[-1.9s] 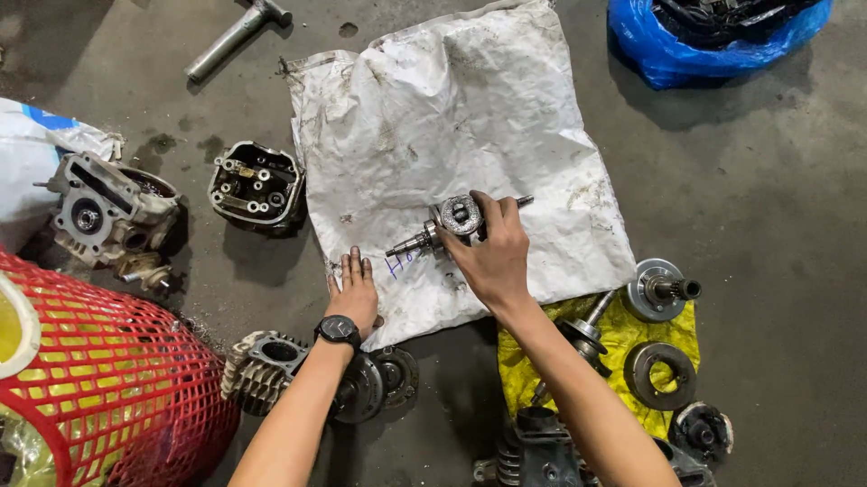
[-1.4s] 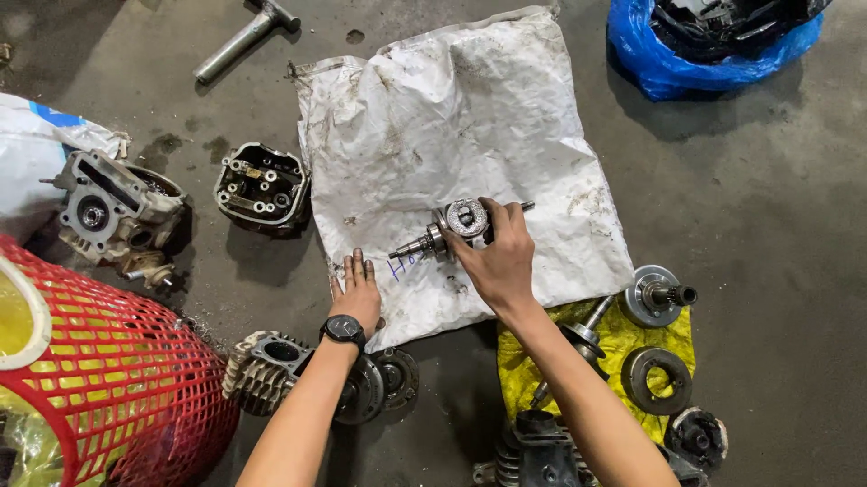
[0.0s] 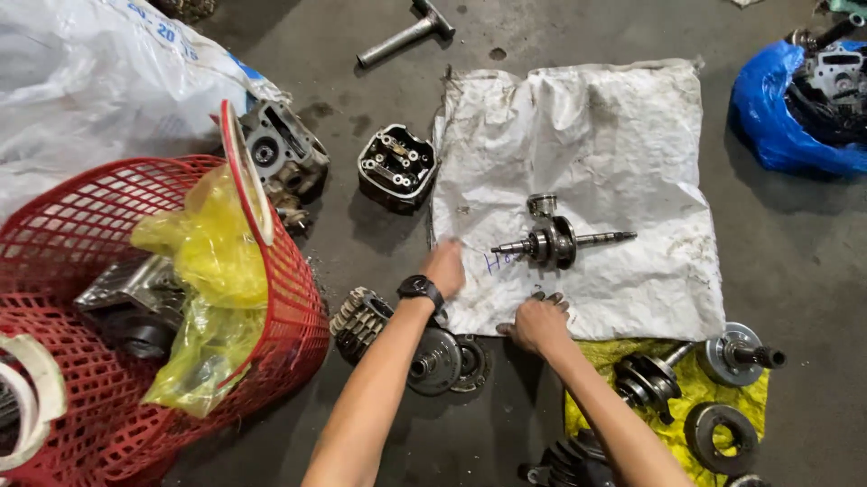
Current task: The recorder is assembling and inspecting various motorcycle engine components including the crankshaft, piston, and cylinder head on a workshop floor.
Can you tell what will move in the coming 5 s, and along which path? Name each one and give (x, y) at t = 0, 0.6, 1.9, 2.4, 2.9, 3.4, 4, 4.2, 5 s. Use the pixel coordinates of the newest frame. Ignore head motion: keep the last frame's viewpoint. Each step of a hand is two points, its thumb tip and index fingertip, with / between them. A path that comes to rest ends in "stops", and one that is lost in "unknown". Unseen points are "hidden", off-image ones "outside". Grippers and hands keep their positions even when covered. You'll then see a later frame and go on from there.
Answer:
grimy cylinder head: (397, 165) (391, 158) (394, 142) (449, 150) (474, 155) (518, 202) (635, 182) (664, 190) (664, 190)
left hand: (456, 278)/(460, 261) (414, 202)/(346, 157) (365, 146)/(388, 137) (380, 179)/(444, 157) (411, 184)/(469, 162) (481, 197)/(518, 197) (538, 246)/(535, 271) (499, 259)/(483, 244) (456, 351)/(442, 288)
right hand: (500, 328)/(532, 319) (495, 322)/(538, 287) (493, 328)/(535, 291) (493, 327)/(536, 291) (497, 324)/(524, 309) (473, 328)/(506, 296) (474, 349)/(501, 324) (480, 347)/(508, 319) (733, 250)/(715, 263)

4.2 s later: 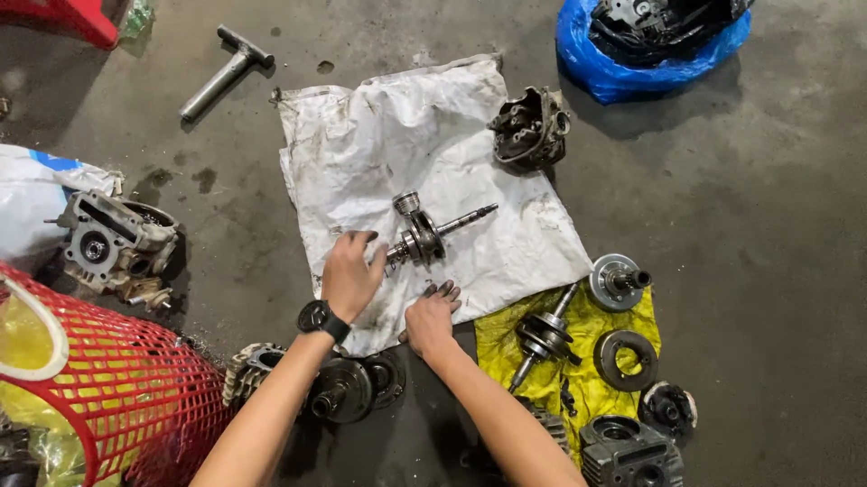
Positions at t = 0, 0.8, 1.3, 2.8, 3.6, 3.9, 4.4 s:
crankshaft with piston: (424, 239) (424, 239) (424, 239) (424, 239) (412, 229) (413, 219) (426, 183)
grimy cylinder head: (530, 130) (530, 130) (598, 127) (420, 129) (354, 120) stops
left hand: (384, 248)/(369, 235) (384, 344)/(354, 287) (394, 345)/(364, 287) (402, 349)/(372, 289) (407, 341)/(374, 287) stops
right hand: (408, 333)/(431, 296) (629, 166)/(619, 182) (608, 135)/(589, 141) (473, 190)/(461, 171) (417, 212)/(434, 183) (437, 220)/(458, 190) (443, 152)/(476, 132)

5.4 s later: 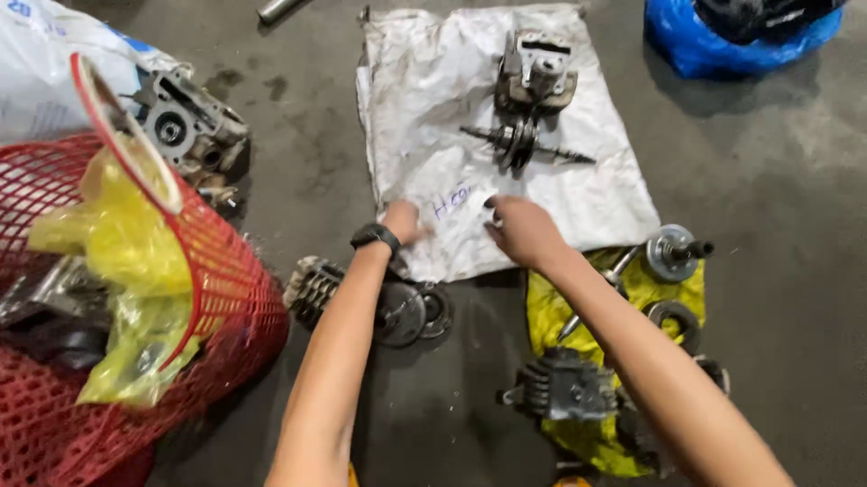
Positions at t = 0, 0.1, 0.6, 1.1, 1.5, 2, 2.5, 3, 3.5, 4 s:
clutch drum with shaft: (398, 314) (398, 314) (372, 314) (358, 330) (308, 332) (326, 337) (303, 329) (315, 336) (353, 261) (432, 226)
round clutch shoe assembly: (432, 310) (432, 310) (432, 310) (432, 310) (387, 333) (390, 352) (397, 312) (409, 260) (398, 215) (398, 215)
left hand: (430, 232)/(412, 217) (420, 204)/(407, 192) (366, 325)/(364, 319) (324, 350)/(329, 348) (320, 360)/(314, 332) (328, 351)/(326, 336) (311, 359)/(312, 346) (320, 372)/(319, 358) (346, 277)/(327, 276) (346, 221)/(322, 185)
right hand: (486, 223)/(486, 203) (473, 258)/(466, 244) (451, 311)/(450, 304) (455, 296)/(458, 288) (401, 344)/(392, 284) (400, 356)/(396, 307) (409, 328)/(420, 251) (408, 276)/(429, 211) (478, 270)/(474, 239) (471, 272)/(470, 235)

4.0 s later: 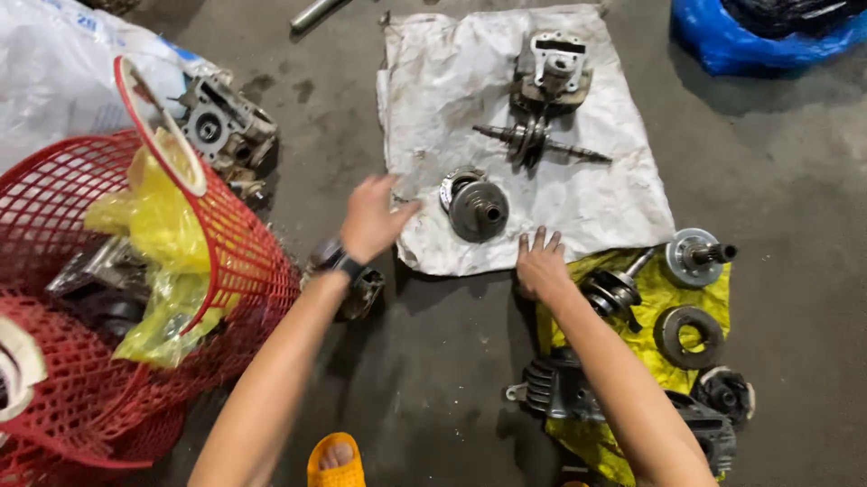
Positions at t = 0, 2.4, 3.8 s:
finned cylinder block: (355, 291) (322, 239) (466, 155)
left hand: (418, 205)/(399, 176) (303, 429)/(124, 296) (486, 180)/(476, 158)
right hand: (526, 269)/(525, 234) (532, 258)/(544, 233) (537, 307)/(543, 277)

